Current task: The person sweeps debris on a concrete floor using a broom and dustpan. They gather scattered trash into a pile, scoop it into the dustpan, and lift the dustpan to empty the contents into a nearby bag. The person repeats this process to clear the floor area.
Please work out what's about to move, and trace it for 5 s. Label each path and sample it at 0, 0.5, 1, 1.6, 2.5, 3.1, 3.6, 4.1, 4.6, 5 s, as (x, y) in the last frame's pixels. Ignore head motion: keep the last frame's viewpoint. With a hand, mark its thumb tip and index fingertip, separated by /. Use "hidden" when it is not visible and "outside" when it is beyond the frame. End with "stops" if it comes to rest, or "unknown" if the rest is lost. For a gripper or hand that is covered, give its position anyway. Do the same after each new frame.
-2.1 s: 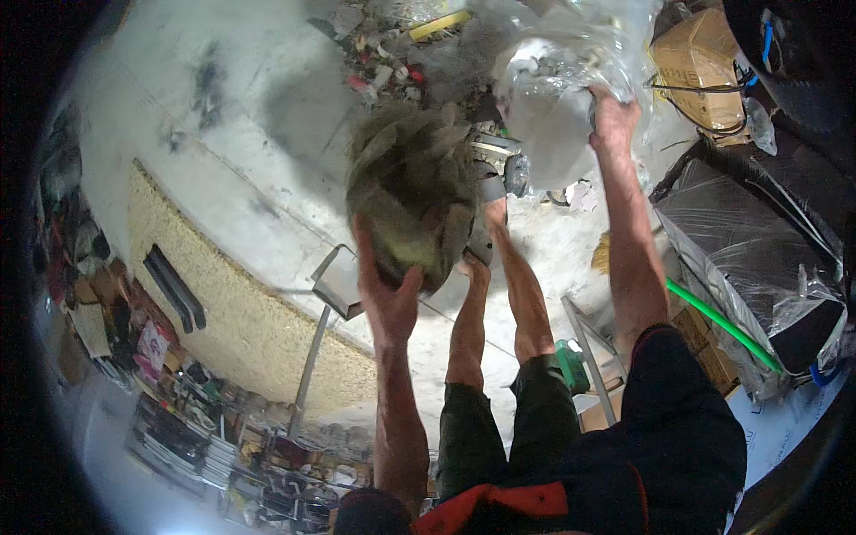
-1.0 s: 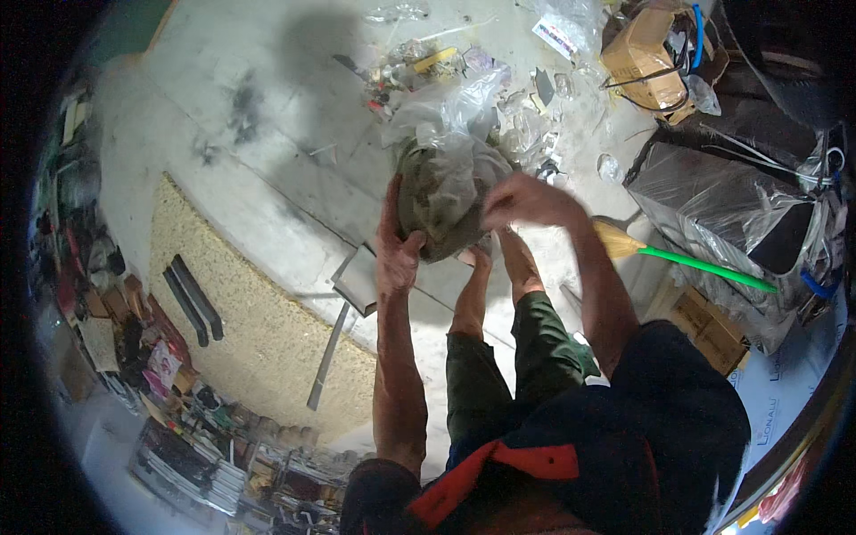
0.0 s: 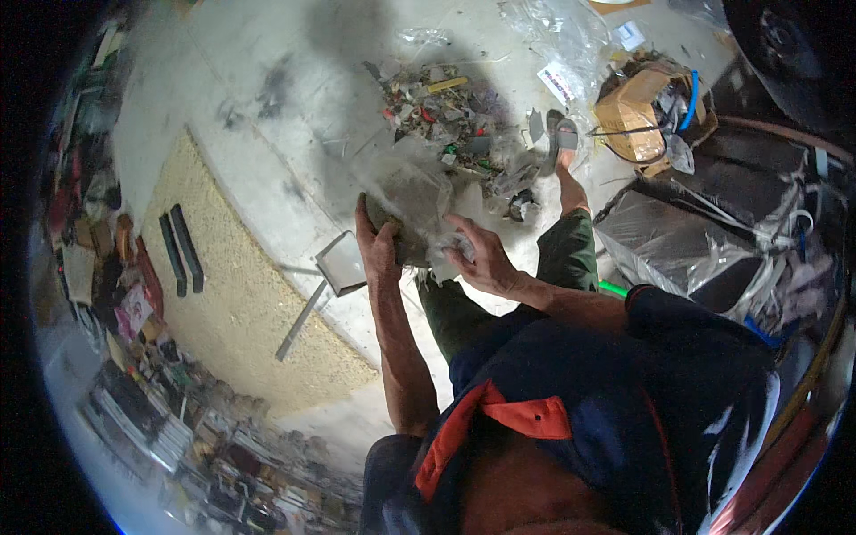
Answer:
green woven sack: (408, 214) (497, 165) hidden hidden (436, 227) (468, 205) (538, 186) (529, 171) (522, 133) (593, 147)
small clear plastic bag: (412, 194) (465, 170) hidden hidden (391, 239) (440, 198) hidden hidden hidden hidden
large clear plastic sheet: (562, 43) (562, 43) (562, 43) (549, 69) (513, 98) (531, 79) (481, 120) (527, 99) (523, 81) (529, 113)
left hand: (396, 226)/(375, 194) (475, 200)/(434, 193) unknown
right hand: (449, 253)/(441, 233) (453, 228)/(438, 219) (563, 67)/(589, 51) (554, 98)/(556, 93) (550, 99)/(566, 79) (556, 81)/(561, 73) (533, 209)/(517, 199) (574, 198)/(560, 186) (569, 176)/(536, 136) (524, 201)/(508, 167)

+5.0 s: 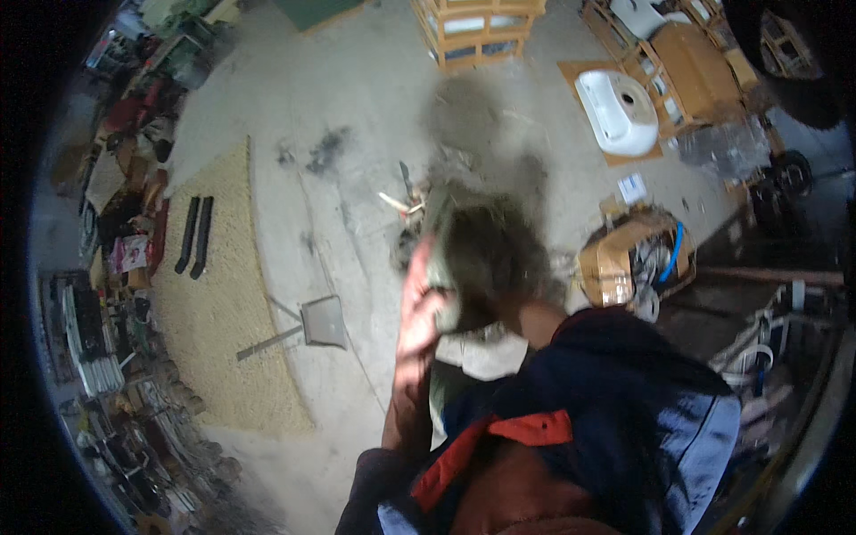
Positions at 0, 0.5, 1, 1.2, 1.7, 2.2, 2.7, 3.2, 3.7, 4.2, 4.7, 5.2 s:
green woven sack: (475, 261) (400, 367) (407, 426) (418, 412) (449, 437) (422, 414) (377, 388) (381, 355) (433, 389) (450, 393) (448, 370) (413, 356)
large clear plastic sheet: (473, 240) (457, 279) (441, 308) (435, 319) (455, 355) (425, 350) (388, 384) (397, 375) (430, 380) hidden hidden hidden
straw broom with green handle: (527, 534) (527, 534) (527, 534) (527, 534) (527, 534) (527, 534) (527, 534) (527, 534) (527, 534) (527, 534) (586, 433) (561, 447)
left hand: (451, 299)/(438, 231) (372, 335)/(388, 266) (386, 444)/(401, 367) (382, 421)/(383, 348) (414, 437)/(453, 391) (375, 415)/(413, 368) (342, 389)/(373, 338) (336, 372)/(356, 320) (397, 388)/(426, 351) (419, 435)/(458, 409) (402, 389)/(408, 349) (369, 383)/(366, 343)
right hand: (459, 305)/(457, 277) (446, 321)/(478, 296) (386, 358)/(402, 332) (385, 356)/(401, 321) (451, 383)/(465, 367) (396, 373)/(406, 358) (400, 417)/(402, 412) (457, 386)/(475, 385) (460, 417)/(463, 415) (441, 377)/(444, 374) (573, 437)/(578, 431) (566, 471)/(570, 472)

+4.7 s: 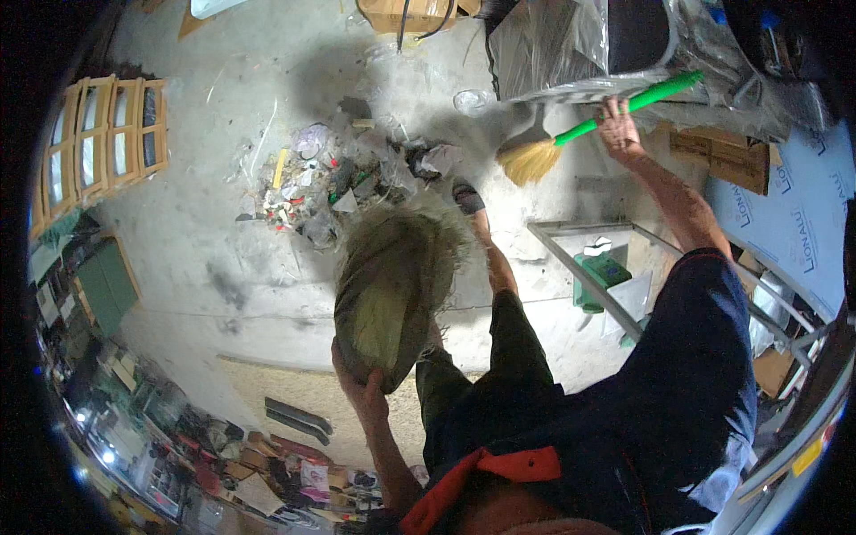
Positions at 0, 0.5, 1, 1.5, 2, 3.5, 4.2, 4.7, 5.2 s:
green woven sack: (391, 292) (379, 312) (369, 341) (363, 363) (362, 339) (477, 52) (467, 52) (448, 45) (482, 45)
straw broom with green handle: (595, 123) (610, 162) (530, 91) (424, 114) (507, 143) (480, 214) (485, 194) (479, 189) (505, 135)
left hand: (380, 369)/(340, 338) (381, 382)/(341, 362) (372, 410)/(340, 398) (370, 424)/(342, 417) (361, 412)/(325, 396) (477, 60)/(444, 50) (456, 62)/(447, 68) (450, 48)/(437, 36) (478, 31)/(474, 1)
right hand: (606, 130)/(603, 118) (651, 166)/(656, 161) (627, 155)/(628, 140) (454, 136)/(449, 122) (552, 222)/(546, 200) (546, 281)/(538, 260) (560, 276)/(547, 235) (564, 274)/(552, 235) (536, 142)/(541, 142)

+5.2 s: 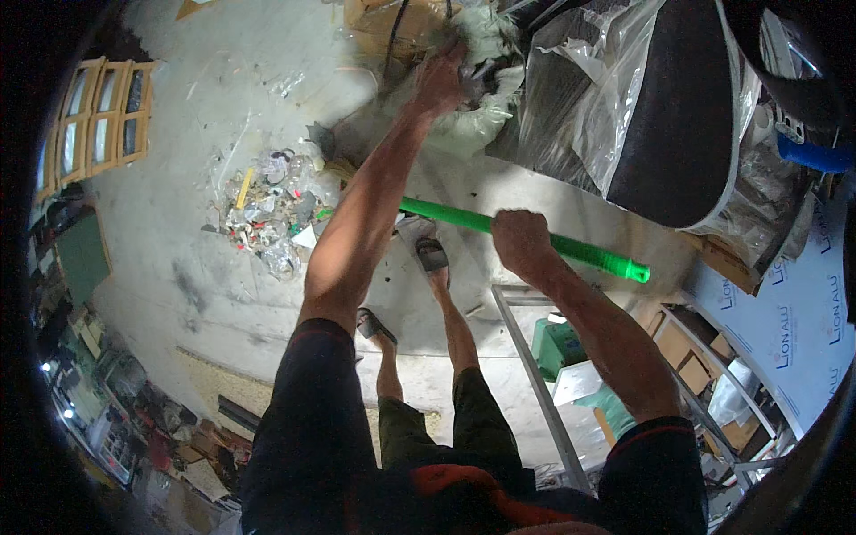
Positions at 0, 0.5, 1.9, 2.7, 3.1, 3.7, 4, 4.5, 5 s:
green woven sack: (475, 87) (458, 80) (476, 81) (453, 89) stops
straw broom with green handle: (468, 219) (465, 162) (458, 240) (487, 278) (403, 310) (321, 313) (342, 359) (292, 406) (229, 318)
long-handled metal dustpan: (326, 364) (326, 364) (326, 364) (326, 364) (326, 364) (334, 362) (334, 362) (321, 367) (299, 336)
left hand: (462, 81)/(463, 42) (427, 90)/(426, 82) (458, 96)/(439, 66) (375, 360)/(367, 353) (323, 449)/(311, 455) (320, 454)/(313, 461) (319, 456)/(317, 462) (311, 457)/(311, 451) (289, 430)/(291, 425)
right hand: (501, 238)/(507, 237) (475, 107)/(475, 96) (514, 287)/(524, 271) (531, 385)/(530, 356) (411, 355)/(408, 338) (368, 390)/(380, 376) (357, 400)/(368, 407) (340, 479)/(355, 477) (238, 343)/(240, 334)

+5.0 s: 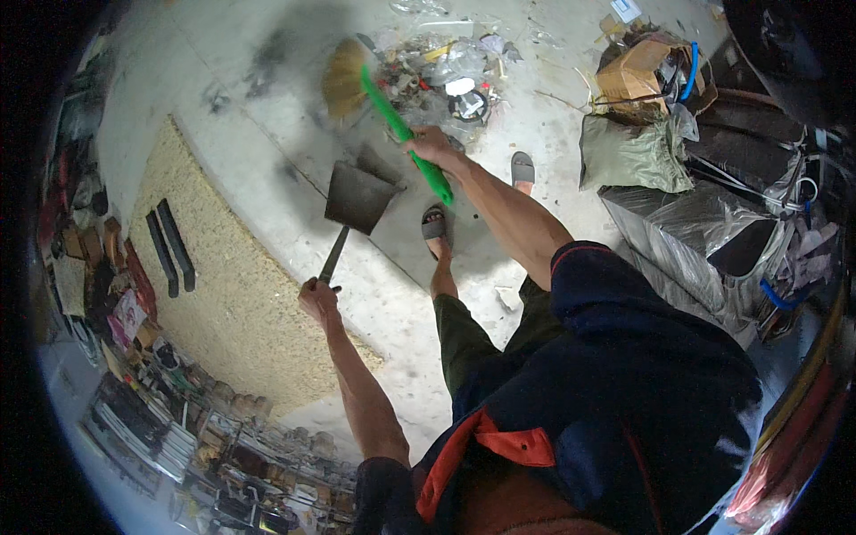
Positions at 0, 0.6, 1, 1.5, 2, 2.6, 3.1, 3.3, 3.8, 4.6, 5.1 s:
straw broom with green handle: (395, 120) (594, 69) (550, 76) (496, 126) (484, 174) (492, 172) (514, 192) (555, 181) (633, 229) (650, 226) (650, 226)
long-handled metal dustpan: (357, 199) (386, 170) (376, 168) (375, 160) (397, 149) (401, 145) (397, 137) (409, 130) (441, 118) (477, 108) (522, 105)
pile of mixed trash scraps: (441, 78) (441, 78) (445, 95) (420, 126) (434, 138) (437, 132) (417, 128) (416, 122) (433, 114) (449, 111) (483, 101)
left hand: (318, 281)/(319, 277) (329, 248)/(334, 241) (332, 194)/(337, 203) (359, 163)/(350, 164) (375, 134)/(369, 141) (368, 158)/(365, 160) (344, 184)/(345, 182) (335, 182)/(334, 179) (341, 145)/(338, 141) (411, 86)/(404, 84) (510, 111)/(497, 106)
right hand: (409, 148)/(408, 143) (630, 136)/(625, 115) (585, 106)/(581, 99) (547, 160)/(545, 157) (543, 209)/(535, 193) (554, 223)/(542, 202) (600, 285)/(593, 253) (626, 298)/(627, 259) (660, 262)/(660, 262) (663, 161)/(669, 157) (522, 152)/(540, 113)

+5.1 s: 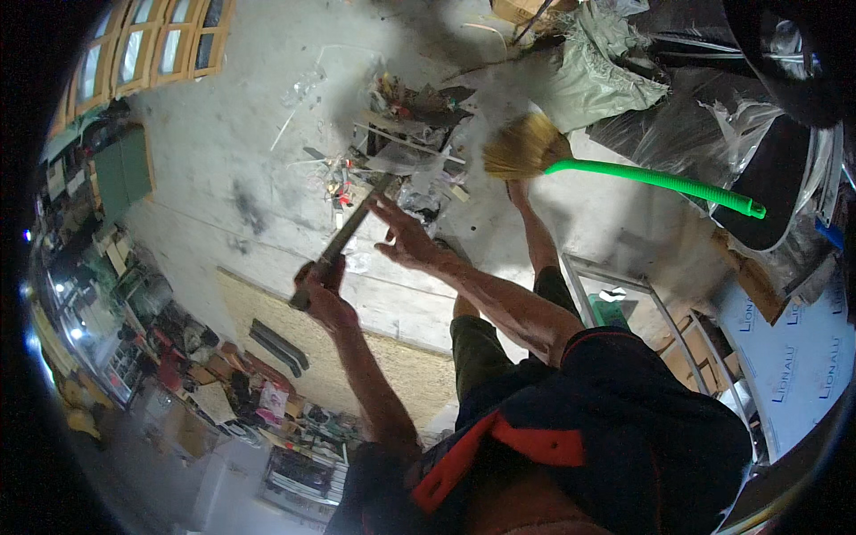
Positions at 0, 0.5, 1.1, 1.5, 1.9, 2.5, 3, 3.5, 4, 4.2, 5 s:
green woven sack: (595, 74) (595, 74) (595, 74) (594, 72) (593, 49) (222, 257) (288, 301) (391, 253) (400, 252) (395, 250) (404, 234)
long-handled metal dustpan: (408, 140) (449, 119) (483, 117) (476, 107) (455, 133) (387, 196) (351, 237) (321, 282) (344, 287) (351, 279) (338, 269)
pile of mixed trash scraps: (412, 123) (449, 98) (471, 104) (459, 95) (419, 117) (364, 190) (325, 232) (301, 286) (322, 287) (332, 280) (333, 269)
left hand: (311, 270)/(309, 265) (369, 272)/(370, 265) (532, 34)/(522, 17) (585, 55)/(581, 50) (570, 37)/outside (205, 353)/(141, 317) (286, 360)/(252, 343) (378, 298)/(346, 282) (361, 264)/(335, 249) (355, 254)/(327, 235) (356, 229)/(333, 204)
right hand: (380, 247)/(368, 202) (385, 245)/(382, 224) (451, 240)/(458, 232) (471, 242)/(471, 242) (472, 261)/(475, 255) (472, 256)/(469, 251) (489, 286)/(488, 277) (409, 312)/(405, 300) (432, 324)/(428, 313) (455, 322)/(442, 319) (436, 310)/(413, 305)

